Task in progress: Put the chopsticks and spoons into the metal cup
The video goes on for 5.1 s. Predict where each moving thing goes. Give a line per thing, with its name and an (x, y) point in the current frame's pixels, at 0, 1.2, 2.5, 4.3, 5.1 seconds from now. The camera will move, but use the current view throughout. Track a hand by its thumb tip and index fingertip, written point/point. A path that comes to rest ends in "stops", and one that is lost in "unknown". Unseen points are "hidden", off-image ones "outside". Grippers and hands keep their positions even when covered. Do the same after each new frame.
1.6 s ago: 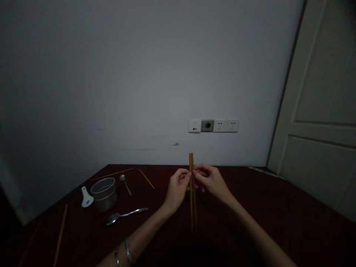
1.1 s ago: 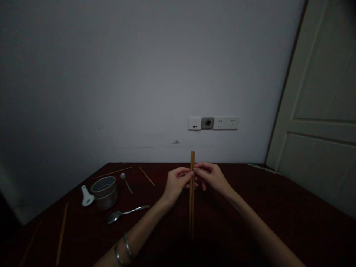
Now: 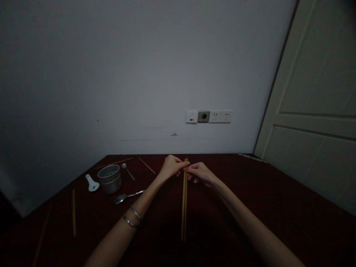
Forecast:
pair of wooden chopsticks: (185, 196) (177, 210) stops
darker wooden chopstick: (43, 233) (43, 233) (43, 233) hidden (157, 166)
wooden chopstick: (74, 212) (74, 212) (74, 212) (74, 217) (184, 165)
left hand: (189, 162)/(185, 169) (178, 180)/(175, 182) (166, 178)/(161, 188) unknown
right hand: (183, 169)/(186, 175) (188, 176)/(187, 183) (171, 170)/(171, 174) (67, 215)/(75, 212) (180, 159)/(180, 166)

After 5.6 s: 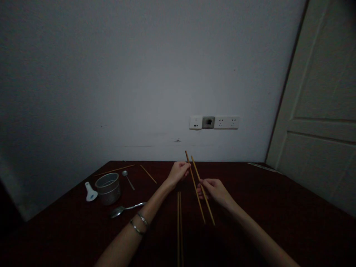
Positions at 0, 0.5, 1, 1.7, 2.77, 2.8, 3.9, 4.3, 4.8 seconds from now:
darker wooden chopstick: (195, 187) (198, 198) (196, 197) (195, 199) (190, 201) (190, 202) (187, 228) (188, 232) (189, 232)
wooden chopstick: (202, 190) (200, 196) (198, 197) (197, 199) (192, 201) (192, 202) (189, 229) (190, 232) (190, 232)
left hand: (190, 164)/(187, 172) (193, 175)/(191, 182) (194, 175)/(192, 183) (194, 179)/(193, 181) (191, 182)/(190, 184) (191, 182)/(190, 185) (173, 180)/(174, 186) (173, 183)/(175, 189) (175, 179)/(177, 185)
right hand: (199, 179)/(198, 187) (197, 186)/(196, 193) (195, 189)/(193, 191) (194, 192)/(192, 193) (189, 194)/(192, 198) (189, 194)/(192, 199) (184, 221)/(185, 218) (185, 224)/(186, 222) (185, 222)/(187, 223)

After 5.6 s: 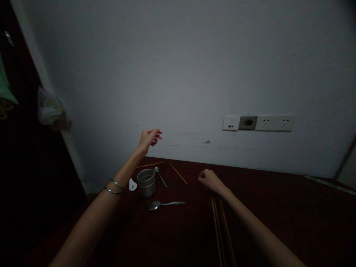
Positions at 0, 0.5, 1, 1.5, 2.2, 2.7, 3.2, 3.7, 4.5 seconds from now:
wooden chopstick: (149, 165) (149, 165) (150, 164) (145, 150) (208, 156) (235, 190) (235, 192) stops
wooden chopstick: (179, 174) (179, 174) (178, 172) (188, 162) (231, 171) (239, 189) (238, 192) stops
right hand: (201, 179)/(200, 181) (180, 171)/(180, 171) (178, 171)/(178, 171) (188, 161)/(187, 161) (230, 167)/(228, 165) (236, 183)/(237, 180) (235, 186)/(235, 184) stops

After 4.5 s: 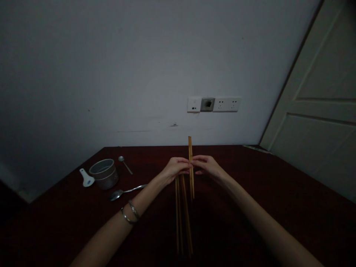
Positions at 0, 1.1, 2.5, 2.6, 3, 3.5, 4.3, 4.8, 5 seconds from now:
wooden chopstick: (190, 167) (197, 176) (194, 212) stops
wooden chopstick: (192, 167) (198, 175) (197, 210) stops
left hand: (192, 166)/(192, 165) (199, 174)/(197, 172) (169, 158)/(169, 159) (169, 159)/(169, 160) (169, 160)/(169, 161) (169, 162)/(169, 162) stops
right hand: (192, 162)/(191, 161) (195, 158)/(196, 159) (191, 188)/(192, 189) (190, 189)/(193, 188) (191, 191)/(192, 190) (190, 191)/(194, 191) (189, 192)/(193, 191) (188, 190)/(191, 188) (189, 189)/(191, 188)

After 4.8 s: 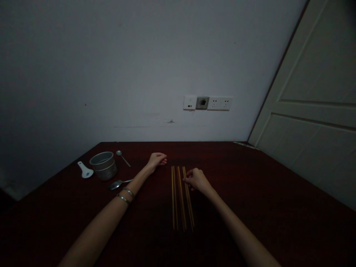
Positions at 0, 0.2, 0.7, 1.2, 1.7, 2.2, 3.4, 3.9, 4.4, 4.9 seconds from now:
left hand: (167, 156)/(166, 157) (168, 155)/(167, 157) (168, 157)/(168, 158) (172, 154)/(173, 156) (161, 137)/(162, 139) (130, 170)/(132, 170) (130, 166)/(129, 167) (129, 166)/(129, 168) unknown
right hand: (183, 180)/(185, 178) (184, 179)/(186, 178) (189, 178)/(189, 176) (188, 175)/(187, 177) (182, 174)/(181, 177) (171, 177)/(170, 179) (181, 154)/(181, 156) stops

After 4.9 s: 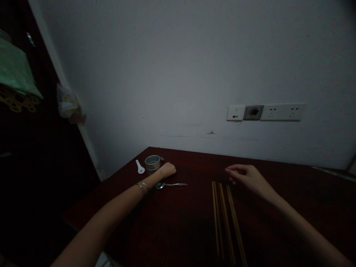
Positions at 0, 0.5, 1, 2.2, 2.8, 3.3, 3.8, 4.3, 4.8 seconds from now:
small long-handled metal spoon: (165, 162) (191, 145) (238, 171) (239, 170) (237, 172) (235, 173) (240, 180) (250, 210) (248, 214)
left hand: (172, 170)/(172, 171) (192, 148)/(192, 151) (227, 156)/(229, 158) (227, 155)/(228, 160) (230, 154)/(227, 158) (231, 154)/(228, 158) (231, 154)/(229, 158) (212, 153)/(212, 160) (204, 158)/(207, 164)
right hand: (226, 170)/(225, 173) (230, 167)/(228, 169) (234, 164)/(226, 166) (228, 169)/(229, 171) (229, 167)/(226, 171) (228, 167)/(226, 172) (235, 170)/(236, 174) (242, 196)/(247, 202) (238, 200)/(243, 205)

